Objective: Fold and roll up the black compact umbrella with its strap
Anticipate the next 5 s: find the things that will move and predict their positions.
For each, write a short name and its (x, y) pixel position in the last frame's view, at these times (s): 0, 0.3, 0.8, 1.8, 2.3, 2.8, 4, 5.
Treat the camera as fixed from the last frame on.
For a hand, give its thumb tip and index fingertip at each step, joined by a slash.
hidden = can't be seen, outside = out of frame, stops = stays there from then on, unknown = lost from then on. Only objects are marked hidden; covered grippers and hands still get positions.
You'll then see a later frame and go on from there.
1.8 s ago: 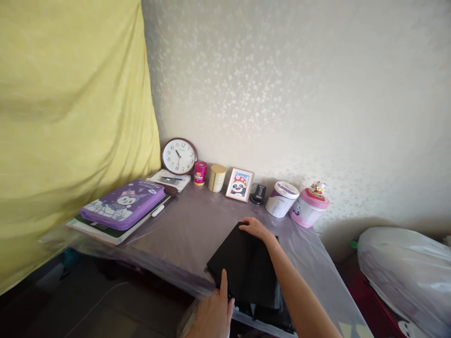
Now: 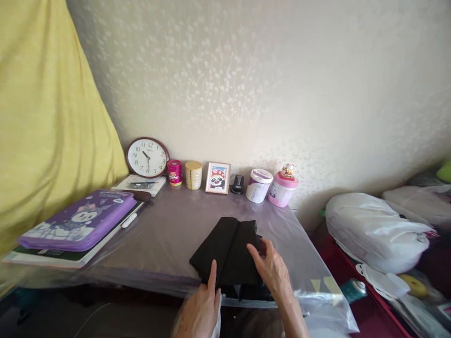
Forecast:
left hand: (216, 289)/(213, 263) (216, 290)/(213, 263) (216, 289)/(213, 268) (214, 292)/(204, 271) (216, 296)/(217, 264) (216, 292)/(211, 264) stops
right hand: (252, 246)/(259, 242) (250, 246)/(253, 255) (225, 230)/(225, 236) (214, 233)/(212, 238) (213, 234)/(211, 238) (218, 250)/(213, 244) (219, 222)/(218, 221) (252, 242)/(253, 244)

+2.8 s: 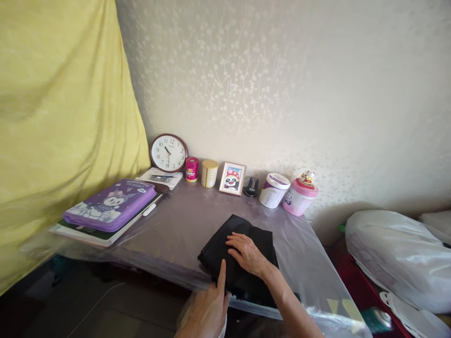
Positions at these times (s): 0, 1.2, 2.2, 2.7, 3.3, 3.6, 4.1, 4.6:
right hand: (230, 251)/(225, 245) (232, 224)/(231, 222) (266, 249)/(266, 251) (248, 228)/(248, 224) (231, 227)/(233, 223) (231, 229)/(233, 224) (229, 229)/(230, 224) (226, 234)/(223, 229)

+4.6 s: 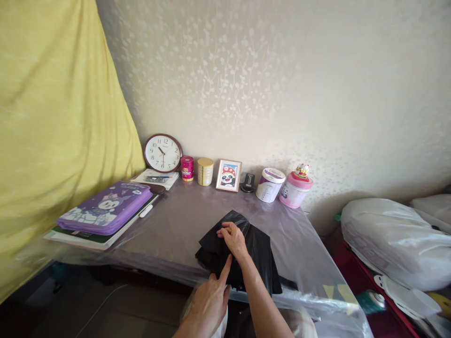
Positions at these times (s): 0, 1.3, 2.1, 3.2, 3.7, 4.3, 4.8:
left hand: (226, 285)/(228, 259) (222, 284)/(222, 273) (225, 286)/(219, 260) (225, 283)/(219, 258) (226, 283)/(218, 258) (226, 286)/(221, 264) (225, 288)/(219, 260)
right hand: (224, 229)/(221, 225) (206, 253)/(204, 258) (248, 227)/(244, 223) (262, 241)/(260, 240) (252, 228)/(250, 227) (232, 223)/(233, 219) (231, 224)/(233, 220)

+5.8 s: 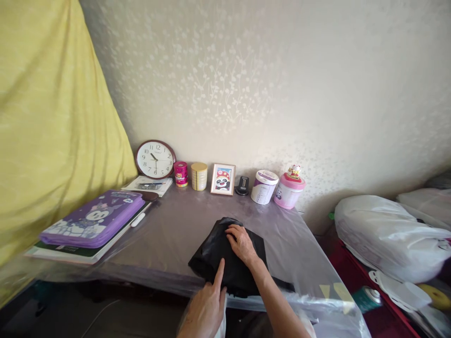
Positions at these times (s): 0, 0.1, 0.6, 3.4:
left hand: (223, 288)/(221, 262) (223, 288)/(221, 262) (222, 288)/(220, 263) (220, 282)/(211, 260)
right hand: (229, 235)/(224, 232) (234, 228)/(231, 222) (214, 243)/(214, 236) (252, 255)/(247, 254)

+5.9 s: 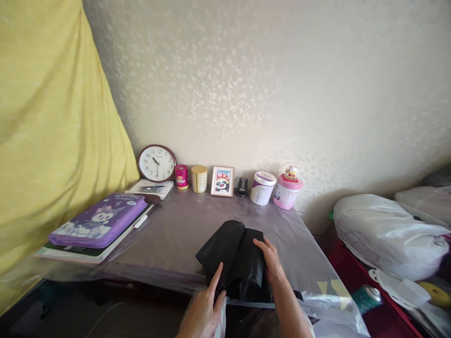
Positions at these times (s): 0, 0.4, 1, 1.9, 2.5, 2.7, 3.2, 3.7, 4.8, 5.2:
left hand: (225, 288)/(218, 265) (221, 289)/(219, 269) (222, 291)/(219, 272) (221, 293)/(222, 266) (221, 294)/(218, 266) (221, 294)/(218, 266) (220, 293)/(217, 266) (220, 293)/(217, 267) (219, 293)/(216, 272) (216, 294)/(209, 269)
right hand: (255, 238)/(253, 236) (233, 227)/(236, 224) (227, 229)/(235, 221) (231, 234)/(226, 229) (230, 233)/(227, 229) (228, 233)/(225, 229) (265, 235)/(263, 235) (259, 247)/(257, 246) (228, 229)/(230, 225) (226, 235)/(226, 224)

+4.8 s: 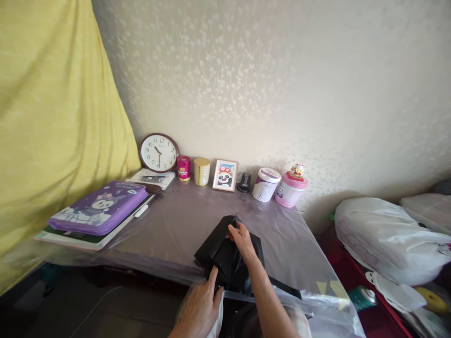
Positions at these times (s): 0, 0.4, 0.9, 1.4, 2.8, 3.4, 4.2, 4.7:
right hand: (230, 225)/(232, 221) (228, 230)/(228, 219) (228, 233)/(223, 227) (240, 221)/(235, 217) (261, 237)/(258, 237) (259, 241)/(259, 236) (260, 242)/(260, 244) (259, 242)/(259, 245)

